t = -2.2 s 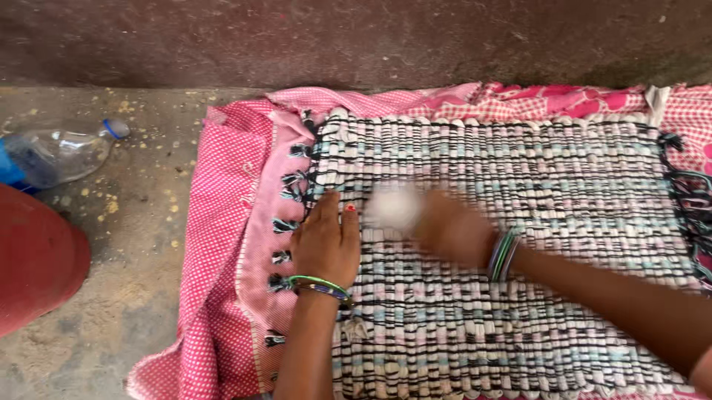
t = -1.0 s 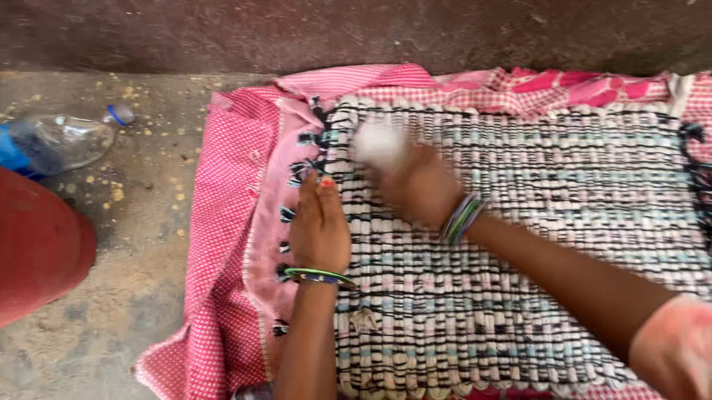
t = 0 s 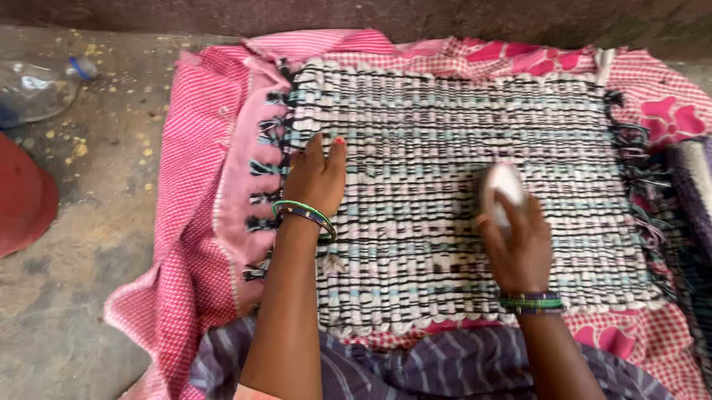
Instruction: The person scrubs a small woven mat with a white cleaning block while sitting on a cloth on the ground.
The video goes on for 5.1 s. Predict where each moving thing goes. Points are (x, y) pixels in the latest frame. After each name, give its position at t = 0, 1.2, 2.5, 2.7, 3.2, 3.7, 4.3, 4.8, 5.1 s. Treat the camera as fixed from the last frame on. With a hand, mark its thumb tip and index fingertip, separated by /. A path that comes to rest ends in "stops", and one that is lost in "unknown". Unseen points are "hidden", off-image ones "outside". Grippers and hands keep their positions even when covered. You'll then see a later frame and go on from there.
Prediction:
white oval scrubbing block: (503, 194) (581, 191) (515, 137) (581, 130) (535, 102) (321, 152) (460, 143) (528, 189) (350, 262)
left hand: (340, 146)/(314, 140) (370, 173)/(336, 146) (366, 155)/(336, 142) (369, 153)/(338, 140) (361, 140)/(331, 134) (315, 138)/(313, 135) (342, 145)/(333, 145) (357, 146)/(343, 144) (348, 145)/(343, 148)
right hand: (472, 222)/(479, 200) (559, 193)/(572, 190) (497, 166)/(505, 171) (561, 130)/(583, 130) (515, 122)/(526, 113) (326, 185)/(329, 163) (441, 161)/(446, 160) (502, 207)/(504, 197) (366, 259)/(366, 248)

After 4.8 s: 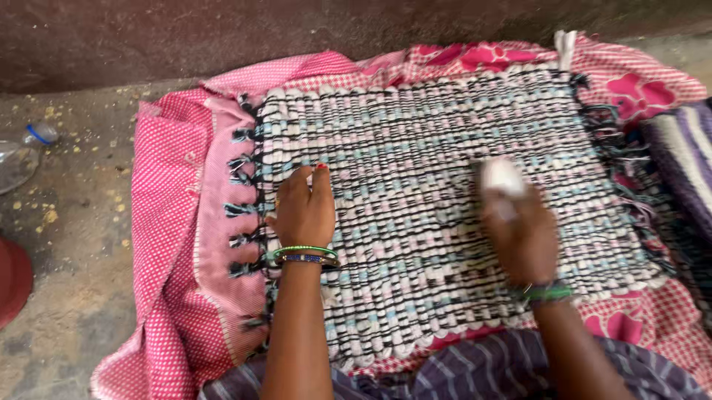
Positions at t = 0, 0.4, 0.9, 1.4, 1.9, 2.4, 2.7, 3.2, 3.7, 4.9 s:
white oval scrubbing block: (501, 187) (331, 290) (564, 185) (547, 182) (438, 248) (429, 277) (551, 241) (420, 314) (684, 259) (453, 267)
left hand: (320, 170)/(308, 169) (309, 170)/(308, 173) (337, 178)/(314, 175) (343, 182)/(318, 174) (355, 195)/(323, 177) (367, 207)/(328, 178) (366, 206)/(330, 177) (369, 210)/(331, 176) (370, 221)/(329, 177) (353, 215)/(326, 182)
right hand: (477, 209)/(478, 198) (347, 285)/(346, 274) (540, 191)/(559, 184) (536, 209)/(545, 196) (451, 282)/(441, 260) (426, 297)/(426, 280) (533, 275)/(540, 257) (436, 333)/(429, 309) (636, 266)/(642, 245) (467, 311)/(449, 282)

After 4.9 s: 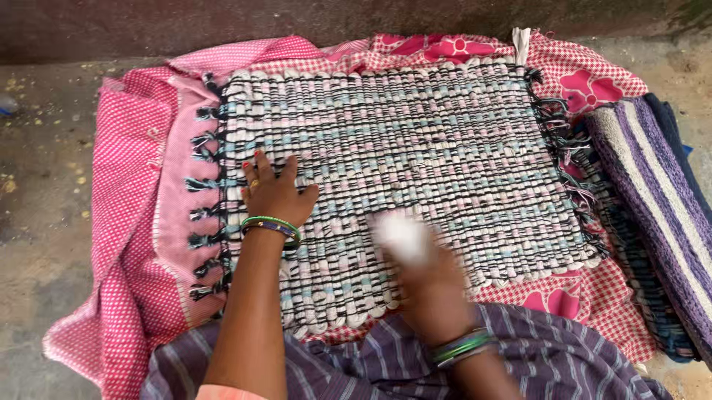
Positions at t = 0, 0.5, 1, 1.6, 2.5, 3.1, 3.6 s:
white oval scrubbing block: (402, 237) (388, 218) (400, 179) (391, 154) (268, 271) (274, 179) (270, 121)
left hand: (316, 191)/(292, 159) (309, 185)/(278, 157) (296, 173)/(267, 148) (278, 153)/(250, 139) (258, 146)/(240, 141) (249, 143)/(233, 142) (248, 142)/(230, 135)
right hand: (413, 277)/(397, 250) (385, 246)/(389, 239) (376, 209)/(390, 187) (374, 180)/(389, 161) (278, 289)/(273, 255) (280, 216)/(276, 194) (280, 148)/(285, 124)

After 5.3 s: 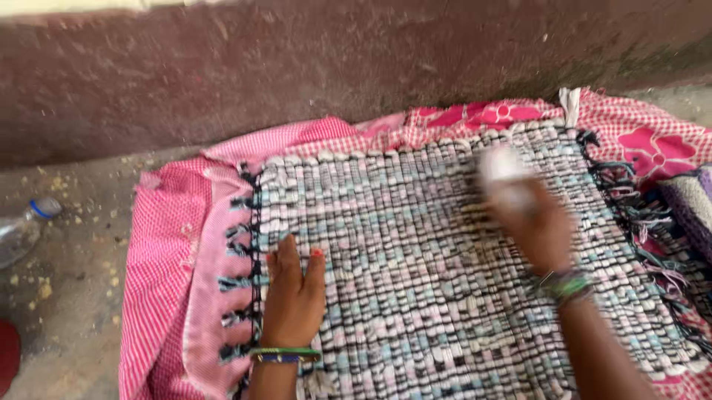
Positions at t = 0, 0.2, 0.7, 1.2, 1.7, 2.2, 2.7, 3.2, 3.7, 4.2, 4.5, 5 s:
white oval scrubbing block: (504, 176) (550, 152) (342, 349) (325, 263) (616, 311) (453, 399) outside (537, 370) (686, 357) (462, 394) outside (486, 281)
left hand: (320, 255)/(288, 235) (320, 251)/(286, 234) (268, 250)/(249, 238) (294, 250)/(278, 237) (355, 334)/(311, 299) outside/(319, 391) outside/(305, 390) outside/(297, 347) outside/(286, 335) outside/(284, 334) outside/(280, 333) outside/(276, 334)
right hand: (490, 202)/(509, 184) (529, 163)/(553, 159) (362, 386)/(361, 353) (332, 295)/(327, 278) (591, 333)/(616, 318) outside/(452, 392) outside outside/(542, 333) (655, 358)/(647, 345) outside/(462, 390) (681, 352)/(688, 332) (481, 306)/(498, 294)

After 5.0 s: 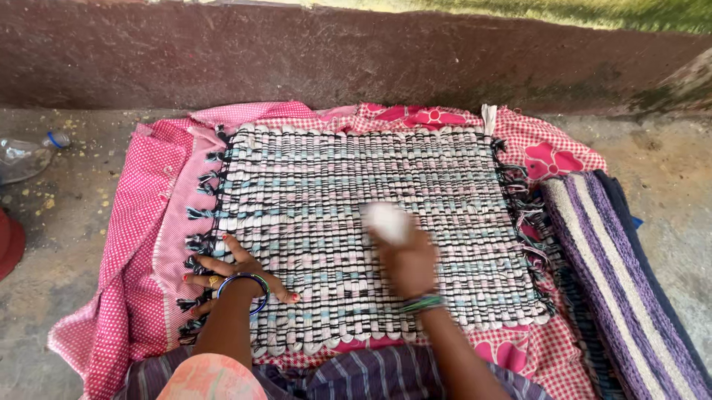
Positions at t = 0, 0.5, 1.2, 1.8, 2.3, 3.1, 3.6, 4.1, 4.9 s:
white oval scrubbing block: (387, 224) (363, 227) (350, 212) (432, 165) (471, 148) (355, 145) (203, 204) (253, 233) (297, 271)
right hand: (380, 241)/(395, 236) (353, 255)/(358, 249) (350, 241)/(345, 226) (424, 179)/(426, 170) (461, 162)/(474, 151) (348, 161)/(345, 157) (208, 231)/(204, 215) (248, 261)/(253, 239) (285, 293)/(288, 277)

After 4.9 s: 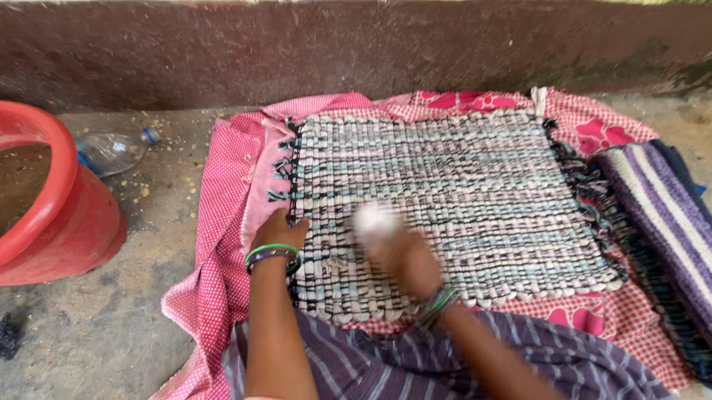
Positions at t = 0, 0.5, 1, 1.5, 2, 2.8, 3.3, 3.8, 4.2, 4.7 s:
white oval scrubbing block: (376, 223) (310, 285) (347, 271) (454, 246) (573, 264) (585, 263) (509, 229) (346, 240) (455, 191) (339, 250)
left hand: (307, 221)/(286, 211) (325, 205)/(311, 196) (338, 221)/(319, 204) (358, 233)/(338, 205) (351, 232)/(334, 207) (352, 233)/(335, 208) (346, 237)/(327, 210) (319, 201)/(299, 200) (318, 198)/(299, 199) (328, 191)/(303, 182)
right hand: (368, 243)/(367, 231) (312, 324)/(305, 300) (347, 304)/(345, 277) (447, 271)/(444, 247) (544, 270)/(566, 259) (553, 262)/(572, 255) (496, 242)/(495, 226) (351, 270)/(355, 255) (441, 201)/(459, 193) (341, 276)/(348, 251)

